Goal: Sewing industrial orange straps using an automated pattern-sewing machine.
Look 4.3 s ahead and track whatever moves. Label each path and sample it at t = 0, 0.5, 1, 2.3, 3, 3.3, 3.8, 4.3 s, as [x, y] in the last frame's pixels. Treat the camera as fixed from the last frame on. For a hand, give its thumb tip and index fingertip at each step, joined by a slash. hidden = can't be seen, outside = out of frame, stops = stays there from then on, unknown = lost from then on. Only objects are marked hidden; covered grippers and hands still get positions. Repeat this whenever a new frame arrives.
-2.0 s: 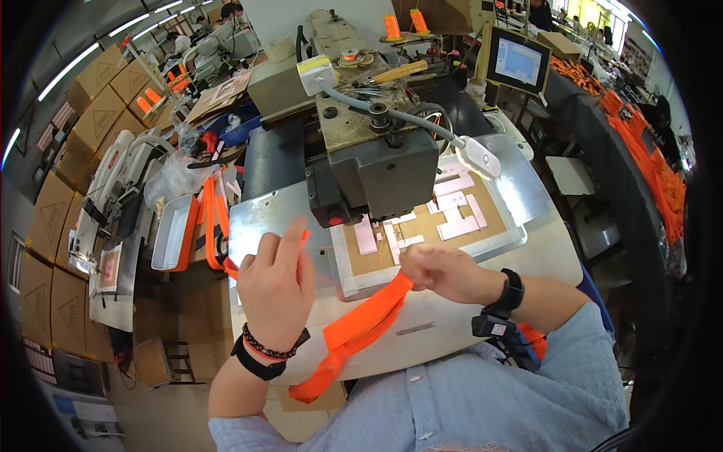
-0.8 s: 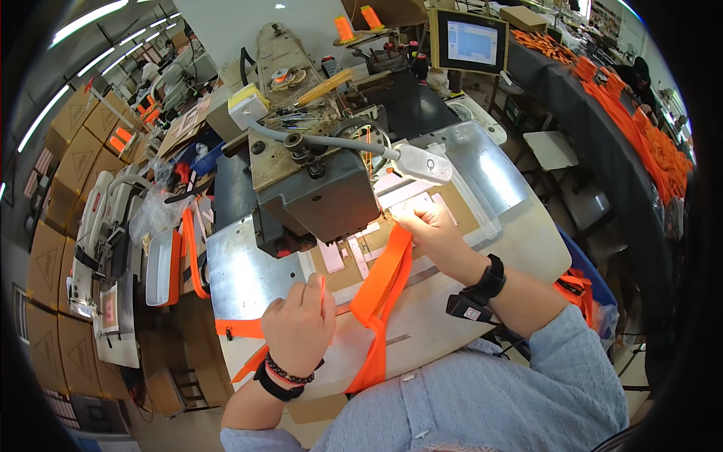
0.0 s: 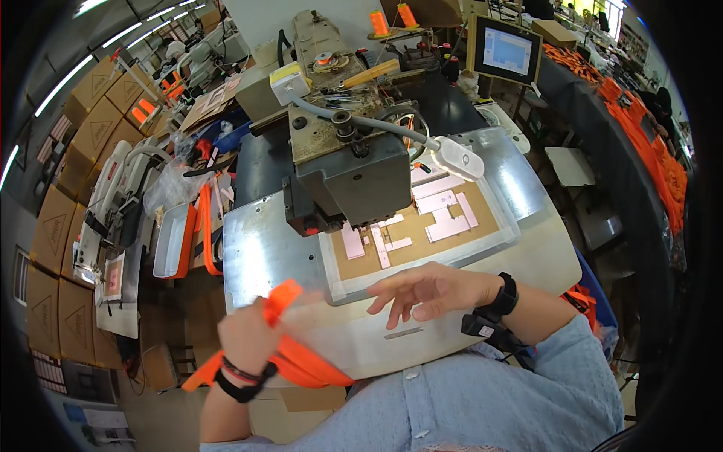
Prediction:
orange webbing strap: [296, 357] [250, 271] stops
orange webbing strap: [203, 374] [198, 328] [271, 376] [427, 293] [459, 304] [453, 315] stops
left hand: [282, 321]/[263, 307] [179, 291]/[167, 283] [375, 354]/[336, 276] [296, 312]/[306, 302] [418, 317]/[425, 285] [417, 298]/[418, 270] [413, 283]/[393, 240] [413, 279]/[389, 237]
right hand: [411, 320]/[369, 293] [414, 240]/[403, 246] [377, 323]/[364, 312] [541, 245]/[536, 228] [467, 223]/[470, 226] [418, 230]/[433, 237] [408, 221]/[428, 222] [409, 223]/[428, 222]

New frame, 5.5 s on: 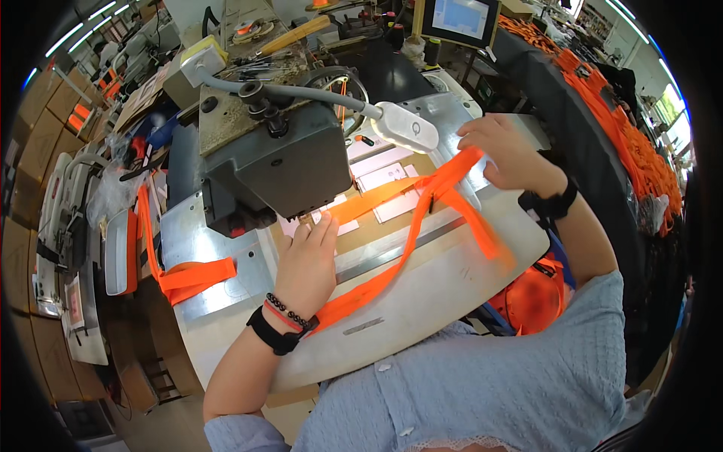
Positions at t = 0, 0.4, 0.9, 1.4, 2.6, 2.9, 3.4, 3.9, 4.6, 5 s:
orange webbing strap: [429, 198] [431, 201] [448, 160] [451, 152] [405, 183] [400, 180] [413, 188] [415, 183] [382, 193] [377, 200]
right hand: [486, 162]/[467, 151] [402, 299]/[387, 290] [580, 71]/[567, 57] [588, 30]/[579, 23] [436, 141]/[417, 143] [427, 183]/[421, 189] [454, 181]/[443, 169] [436, 177]/[439, 182] [374, 195]/[388, 193] [373, 190]/[389, 190]

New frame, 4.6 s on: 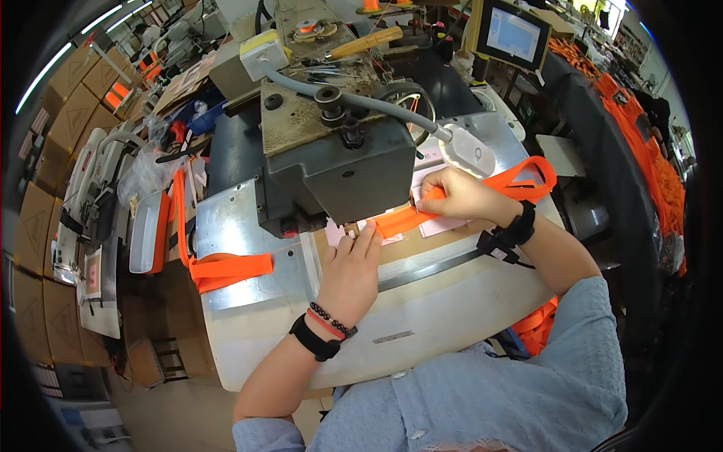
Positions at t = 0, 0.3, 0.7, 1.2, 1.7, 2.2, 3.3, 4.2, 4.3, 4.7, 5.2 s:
orange webbing strap: [427, 206] [421, 212] [420, 212] [425, 203] [480, 193] [468, 197] [461, 193] [486, 183] [478, 178] [397, 225] [465, 182]
right hand: [419, 207]/[432, 206] [418, 202]/[433, 204] [415, 204]/[429, 208] [407, 212]/[420, 211] [409, 210]/[423, 208] [533, 211]/[534, 197] [542, 193]/[549, 197] [418, 222]/[413, 208] [406, 214]/[410, 211] [391, 219]/[417, 219] [385, 227]/[403, 215]

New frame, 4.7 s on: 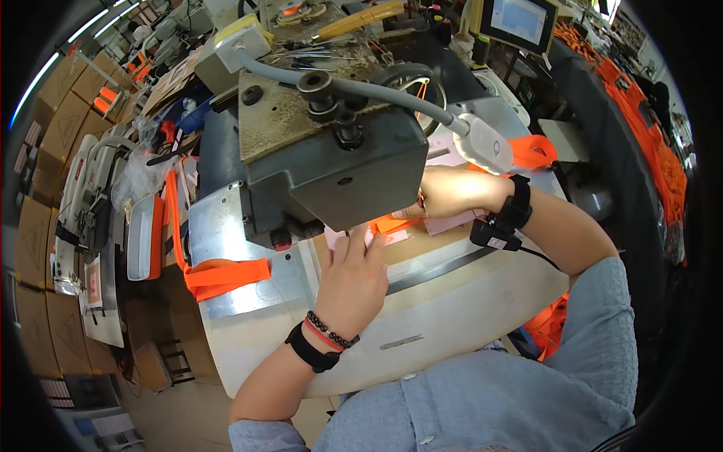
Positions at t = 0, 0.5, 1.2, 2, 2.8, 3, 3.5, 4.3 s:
orange webbing strap: [401, 221] [473, 174] [475, 177] [456, 190] [454, 188] [467, 187] [456, 178] [448, 178]
left hand: [380, 271]/[381, 239] [380, 273]/[382, 238] [379, 272]/[378, 232] [375, 269]/[375, 233] [378, 264]/[378, 231] [383, 263]/[383, 230] [395, 253]/[393, 224] [387, 266]/[392, 238]
right hand: [395, 216]/[422, 214] [388, 223]/[406, 209] [385, 225]/[406, 211] [476, 226]/[488, 205] [537, 209]/[547, 203] [546, 178]/[551, 173] [436, 225]/[439, 217] [403, 236]/[392, 226]

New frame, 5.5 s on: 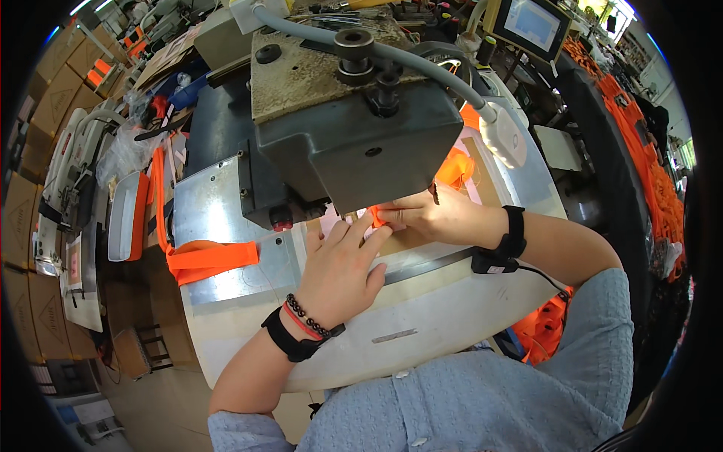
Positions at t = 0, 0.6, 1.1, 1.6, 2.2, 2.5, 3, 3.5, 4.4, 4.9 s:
left hand: [378, 266]/[385, 230] [364, 269]/[365, 227] [367, 264]/[369, 234] [352, 254]/[368, 226] [355, 257]/[371, 225] [360, 255]/[373, 227] [354, 255]/[373, 227] [358, 261]/[375, 221] [357, 259]/[369, 219] [355, 258]/[366, 219]

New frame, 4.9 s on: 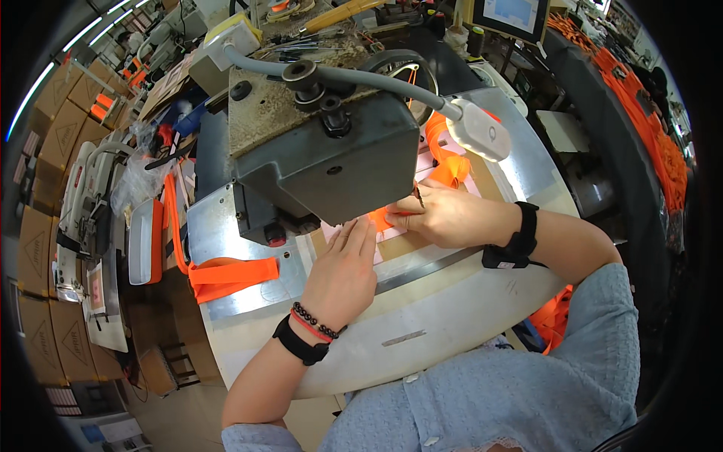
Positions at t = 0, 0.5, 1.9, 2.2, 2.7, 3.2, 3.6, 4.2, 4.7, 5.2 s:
orange webbing strap: [230, 277] [230, 277] [230, 277] [230, 277] [230, 277] [230, 277] [230, 277] [186, 290] [157, 320] hidden
orange webbing strap: [448, 168] [440, 157] [416, 266] [329, 313] [208, 320] [217, 310] [247, 316] [238, 315] stops
orange webbing strap: hidden hidden hidden hidden hidden hidden hidden hidden [585, 244] [654, 255]
left hand: [362, 265]/[369, 226] [353, 258]/[362, 216] [391, 253]/[410, 246] [294, 286]/[315, 275] [182, 280]/[182, 271] [197, 317]/[193, 301] [231, 340]/[219, 320] [185, 286]/[180, 276] [157, 305]/[146, 286] [313, 378]/[319, 339]
right hand: [414, 233]/[393, 219] [407, 218]/[385, 206] [402, 270]/[390, 252] [430, 289]/[414, 261] [613, 267]/[604, 258] [578, 290]/[586, 269] [567, 270]/[573, 267] [576, 261]/[580, 258] [611, 251]/[614, 242] unknown

